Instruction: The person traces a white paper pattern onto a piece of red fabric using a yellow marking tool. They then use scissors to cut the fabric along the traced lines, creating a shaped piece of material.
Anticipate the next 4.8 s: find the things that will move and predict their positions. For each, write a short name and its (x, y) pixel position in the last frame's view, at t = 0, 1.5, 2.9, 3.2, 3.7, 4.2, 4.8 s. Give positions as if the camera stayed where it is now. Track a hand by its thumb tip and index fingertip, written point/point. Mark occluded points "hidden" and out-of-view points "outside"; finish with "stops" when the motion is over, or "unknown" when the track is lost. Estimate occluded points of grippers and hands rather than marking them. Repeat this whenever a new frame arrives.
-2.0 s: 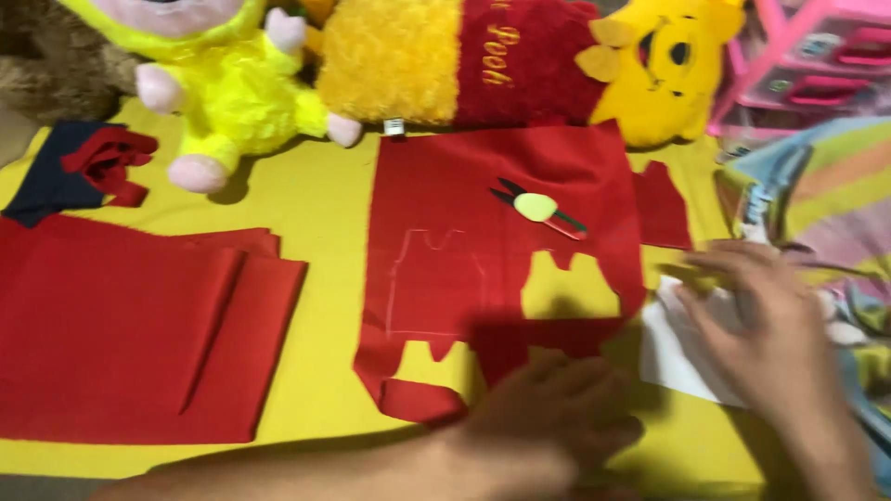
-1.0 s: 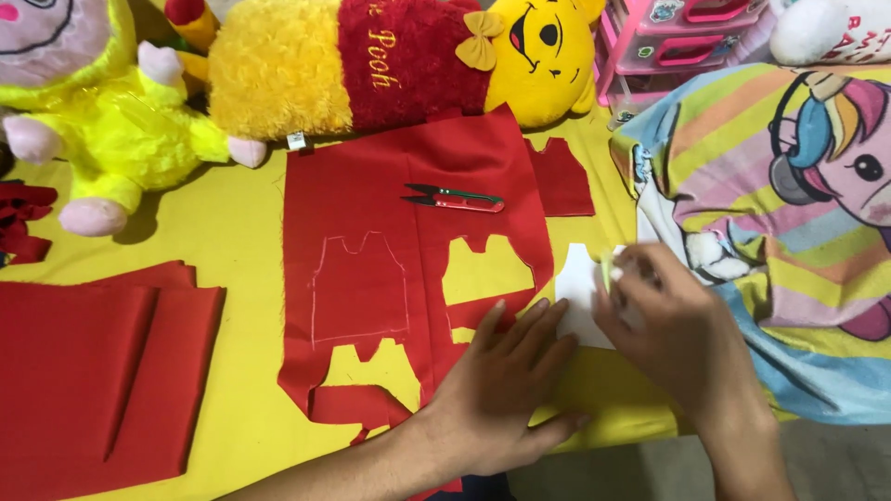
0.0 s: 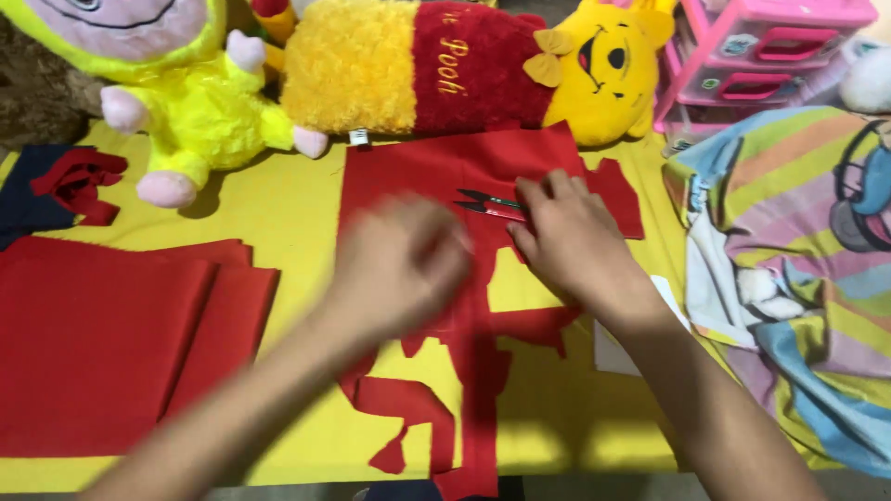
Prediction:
red and green thread snips: (501, 207) (570, 172) (553, 174) (571, 163) (570, 159) (457, 264) (447, 252)
red fabric with traced outline: (466, 257) (456, 250) (452, 222) (454, 214) (457, 205) (422, 189) (421, 194)
left hand: (456, 243)/(460, 240) (383, 209)/(372, 186) (373, 196)/(383, 160) (389, 208)/(397, 173) (417, 245)/(413, 186) (388, 236)/(367, 137) (401, 268)/(386, 147)
right hand: (510, 226)/(521, 184) (566, 182)/(577, 180) (500, 194)/(536, 198) (524, 172)/(555, 184) (520, 182)/(551, 178) (448, 272)/(447, 283) (460, 243)/(474, 289)

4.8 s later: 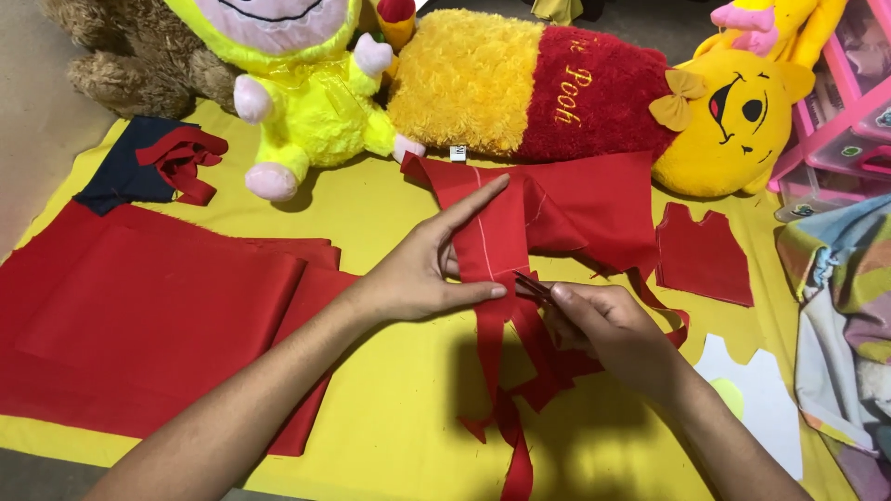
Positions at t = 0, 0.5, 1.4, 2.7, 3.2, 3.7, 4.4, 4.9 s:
red and green thread snips: (548, 295) (546, 281) (546, 277) (535, 300) (548, 282) (557, 286) (534, 301) (538, 302)
left hand: (503, 305)/(506, 178) (513, 293)/(492, 179) (527, 279)/(485, 163) (502, 316)/(523, 201) (503, 271)/(491, 223) (495, 270)/(511, 233) (496, 312)/(532, 257) (494, 304)/(529, 259)
right hand: (555, 285)/(564, 336) (557, 280)/(535, 322) (552, 278)/(575, 325) (540, 299)/(556, 351) (558, 286)/(526, 274) (571, 286)/(534, 287) (548, 308)/(518, 320) (554, 301)/(521, 308)

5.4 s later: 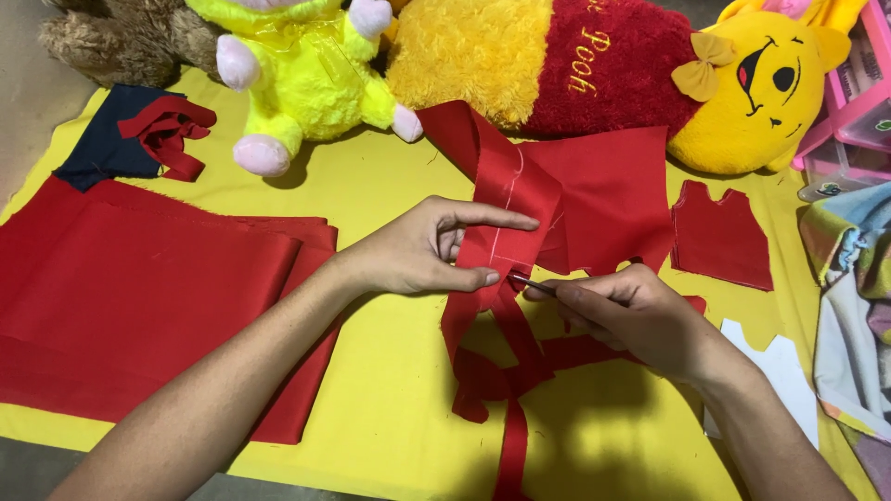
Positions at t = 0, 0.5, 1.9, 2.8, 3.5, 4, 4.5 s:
left hand: (500, 281)/(536, 230) (500, 283)/(536, 232) (497, 300)/(541, 239) (493, 281)/(530, 217) (493, 265)/(525, 199) (495, 258)/(523, 190) (494, 244)/(520, 174)
right hand: (562, 287)/(525, 294) (567, 283)/(531, 289) (550, 293)/(524, 283) (555, 298)/(528, 282) (550, 297)/(523, 283) (547, 298)/(522, 286) (557, 290)/(531, 270)

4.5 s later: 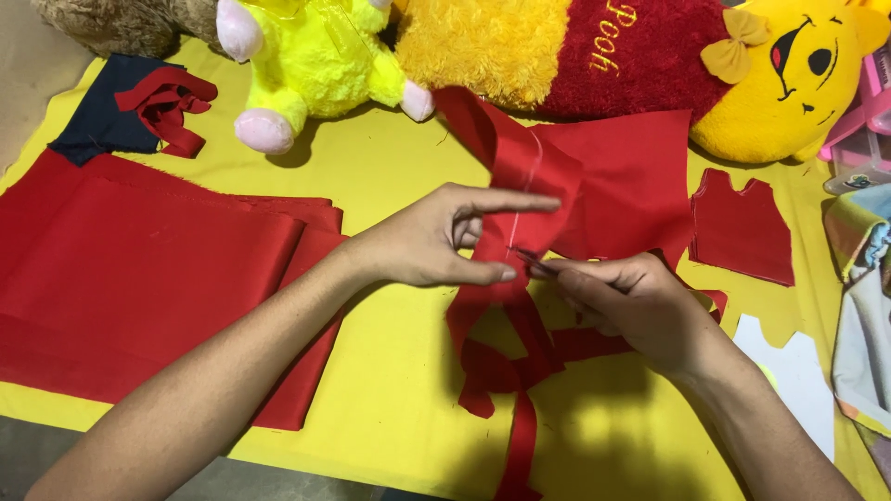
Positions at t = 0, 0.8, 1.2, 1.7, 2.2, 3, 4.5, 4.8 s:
red and green thread snips: (544, 266) (572, 246) (566, 251) (562, 241) stops
red fabric with traced outline: (560, 192) (547, 183) (541, 171) (544, 167) (559, 183) stops
left hand: (505, 230)/(535, 157) (524, 236)/(491, 93) (530, 230)/(461, 83) (531, 228)/(465, 83) (538, 234)/(521, 122) (536, 237)/(527, 208) (541, 239)/(535, 204) (538, 235)/(533, 200)
right hand: (568, 280)/(542, 259) (590, 265)/(574, 237) (573, 267)/(571, 253) (576, 258)/(569, 267) (581, 251)/(573, 246) (579, 255)/(573, 238) stops

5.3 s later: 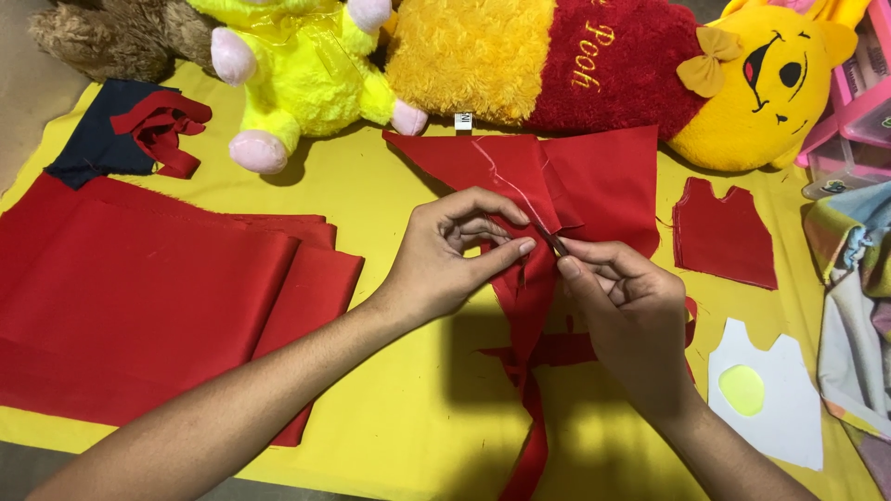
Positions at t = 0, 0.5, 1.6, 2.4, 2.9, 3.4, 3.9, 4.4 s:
left hand: (529, 245)/(523, 214) (531, 250)/(526, 218) (540, 265)/(539, 231) (528, 239)/(511, 174) (541, 252)/(525, 159) (533, 252)/(519, 154) (535, 266)/(527, 158) (538, 272)/(532, 160)
right hand: (570, 266)/(564, 245) (574, 263)/(565, 246) (573, 258)/(557, 252) (572, 253)/(556, 252) (565, 261)/(553, 253) (566, 265)/(554, 258) (570, 261)/(551, 266) (567, 265)/(551, 265)

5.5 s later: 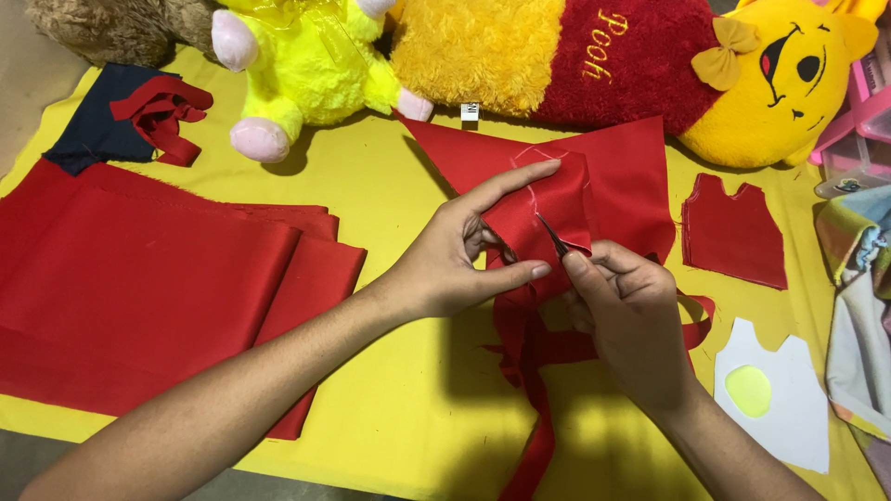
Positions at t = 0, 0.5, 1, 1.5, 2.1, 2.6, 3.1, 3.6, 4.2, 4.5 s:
red and green thread snips: (561, 248) (559, 249) (560, 241) (682, 255) (647, 231) (620, 235) (704, 240) (642, 244) (693, 228) (726, 217)
red fabric with traced outline: (561, 207) (562, 208) (555, 195) (539, 203) (546, 211) (543, 202) (561, 235) (542, 209) (575, 235) (578, 233)
left hand: (545, 269)/(547, 153) (546, 270)/(549, 154) (531, 243)/(524, 136) (476, 160)/(496, 143) (476, 186)/(516, 171) (492, 210)/(482, 128) (497, 191)/(473, 154) (439, 144)/(423, 147) (513, 221)/(522, 187) (498, 146)/(454, 83)
right hand: (570, 260)/(553, 264) (573, 260)/(558, 266) (577, 259)/(558, 256) (639, 256)/(619, 284) (631, 224)/(610, 251) (598, 231)/(571, 233) (667, 209)/(629, 232) (617, 219)/(576, 257) (620, 222)/(659, 257) (655, 217)/(675, 240)

